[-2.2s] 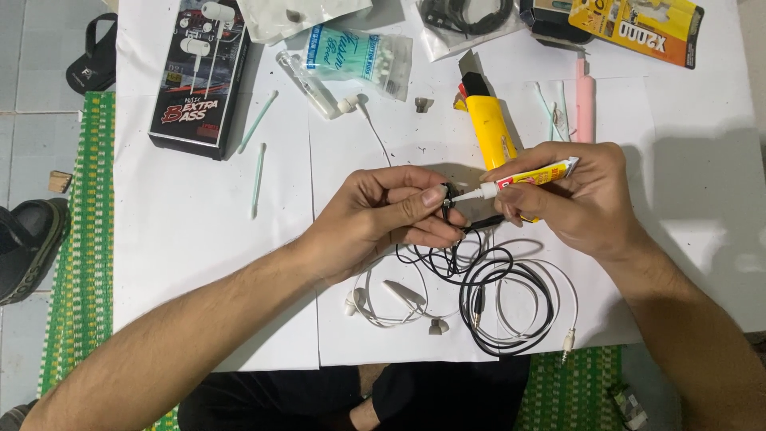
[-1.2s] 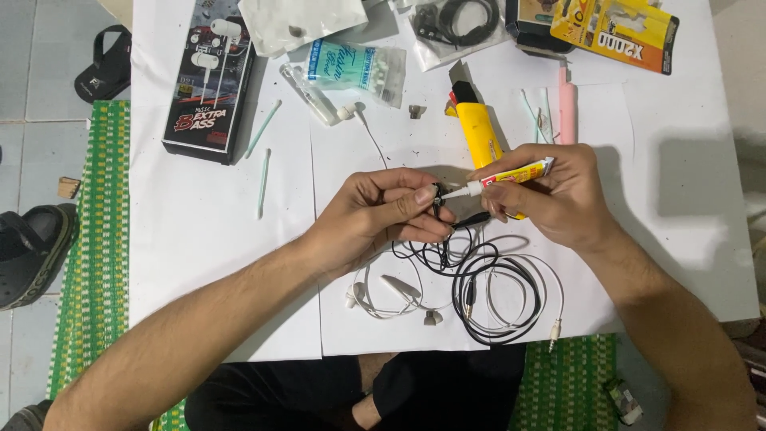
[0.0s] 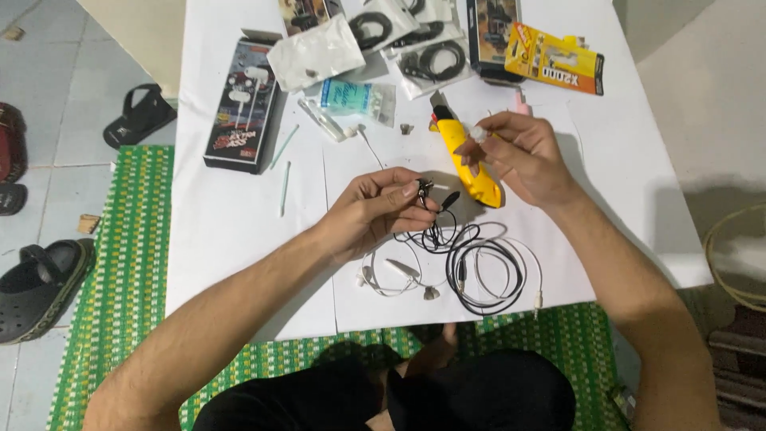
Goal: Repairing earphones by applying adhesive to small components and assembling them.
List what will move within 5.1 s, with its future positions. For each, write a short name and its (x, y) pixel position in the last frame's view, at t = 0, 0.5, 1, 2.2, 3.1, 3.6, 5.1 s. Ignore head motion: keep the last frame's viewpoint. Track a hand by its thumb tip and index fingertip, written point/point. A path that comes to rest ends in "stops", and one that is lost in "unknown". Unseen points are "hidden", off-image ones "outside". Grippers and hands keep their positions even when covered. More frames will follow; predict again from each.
black wired earphones: (445, 237) (423, 241) (424, 245) (429, 232) (429, 239) (427, 241) (425, 246)
yellow super glue tube: (476, 141) (506, 117) (504, 117) (477, 141) (472, 137) stops
plastic pack of cotton swabs: (357, 99) (357, 99) (357, 99) (357, 99) (336, 110) (348, 121) (354, 112)
left hand: (411, 186)/(427, 185) (391, 192)/(410, 182) (385, 177)/(403, 182) (400, 173)/(416, 177) (400, 179)/(412, 183) (405, 186)/(415, 187) (409, 200)/(422, 200)
right hand: (489, 140)/(481, 131) (509, 120)/(512, 92) (499, 114)/(515, 99) (473, 129)/(486, 106) (379, 121)/(348, 98) (365, 141)/(348, 116) (359, 127)/(343, 127)

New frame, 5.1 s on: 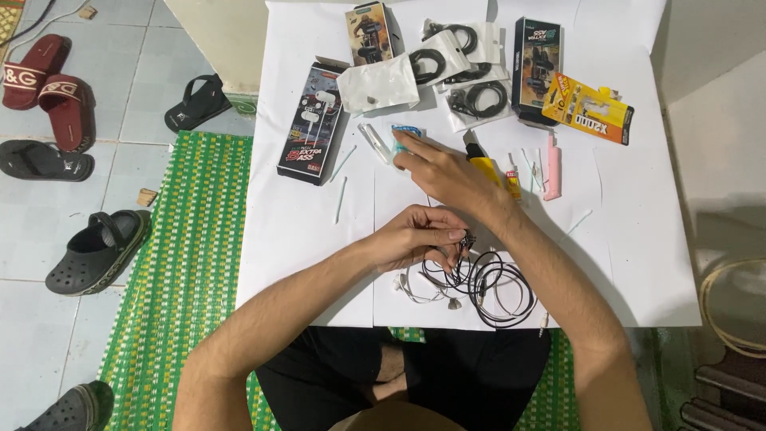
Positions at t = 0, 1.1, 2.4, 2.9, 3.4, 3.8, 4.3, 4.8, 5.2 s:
black wired earphones: (467, 273) (464, 272) (462, 276) (466, 281) (464, 275) (467, 261) stops
plastic pack of cotton swabs: (405, 140) (405, 141) (396, 149) (416, 136) (400, 172) stops
mint green cotton swab: hidden hidden hidden (442, 97) (493, 200) (484, 213) (477, 208) (476, 209) (475, 215)
left hand: (458, 234)/(467, 234) (456, 234)/(464, 234) (453, 237)/(464, 236) (454, 245)/(466, 244) (447, 228)/(458, 229) (443, 208)/(456, 212) stops
right hand: (414, 160)/(400, 158) (405, 162)/(401, 160) (406, 156)/(414, 148) (438, 102)/(454, 104) (512, 193)/(514, 178) (495, 216)/(488, 208) (486, 210)/(483, 202) (486, 209)/(481, 202) (485, 213)/(481, 210)

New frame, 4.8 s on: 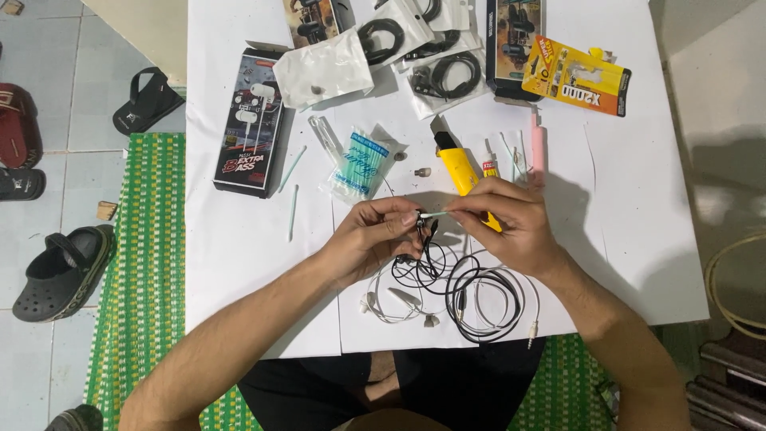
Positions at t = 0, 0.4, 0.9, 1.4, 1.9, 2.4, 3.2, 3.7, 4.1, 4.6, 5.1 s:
right hand: (456, 212)/(449, 205) (455, 218)/(450, 215) (457, 214)/(451, 206) (454, 213)/(450, 207) (456, 222)/(451, 218) (455, 214)/(451, 208) (455, 223)/(451, 217) (456, 218)/(451, 212) (458, 215)/(451, 210) (456, 218)/(451, 215) (456, 227)/(453, 225)

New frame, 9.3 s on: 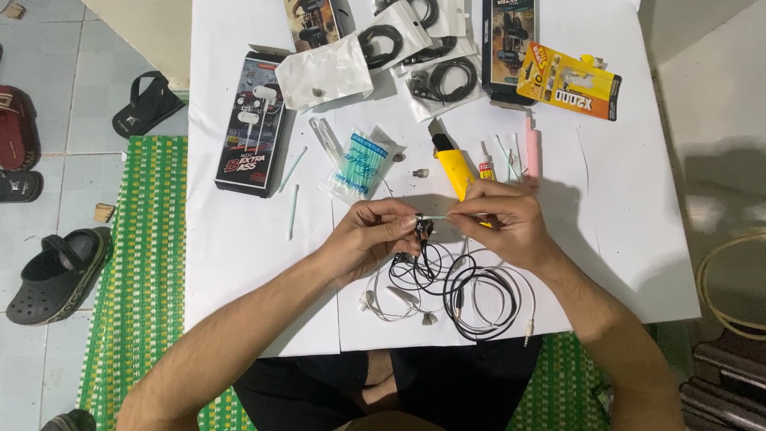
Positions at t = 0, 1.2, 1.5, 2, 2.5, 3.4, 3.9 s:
mint green cotton swab: (443, 218) (443, 221) (443, 223) (445, 226) (446, 228) (445, 218) (497, 162)
right hand: (453, 219)/(450, 217) (452, 223)/(449, 218) (453, 225)/(450, 221) (455, 229)/(452, 223) (454, 231)/(451, 227) (452, 220)/(452, 216) (481, 160)/(484, 161)

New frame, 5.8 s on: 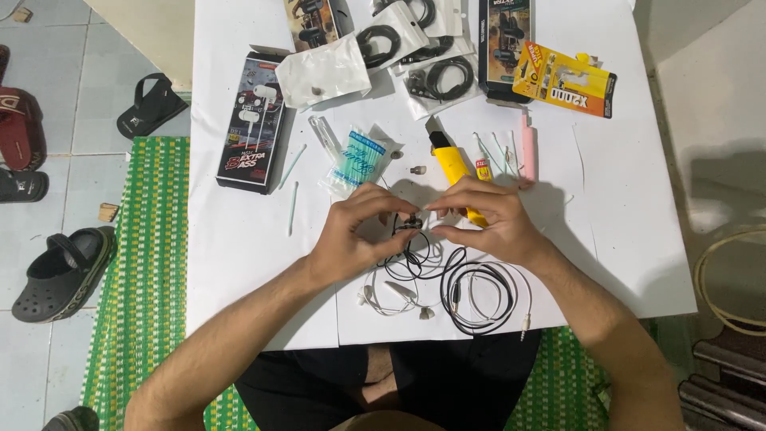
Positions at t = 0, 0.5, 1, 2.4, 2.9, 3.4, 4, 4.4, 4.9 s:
yellow super glue tube: (483, 170) (483, 170) (485, 173) (462, 216) stops
left hand: (410, 233)/(413, 211) (415, 231)/(415, 218) (407, 222)/(409, 207) (409, 225)/(411, 213) (408, 221)/(408, 206) (408, 220)/(409, 209) (407, 218)/(408, 207) (407, 219)/(405, 184) (409, 220)/(404, 187)
right hand: (436, 230)/(432, 209) (441, 226)/(436, 211) (489, 149)/(493, 144) (447, 227)/(447, 213) stops

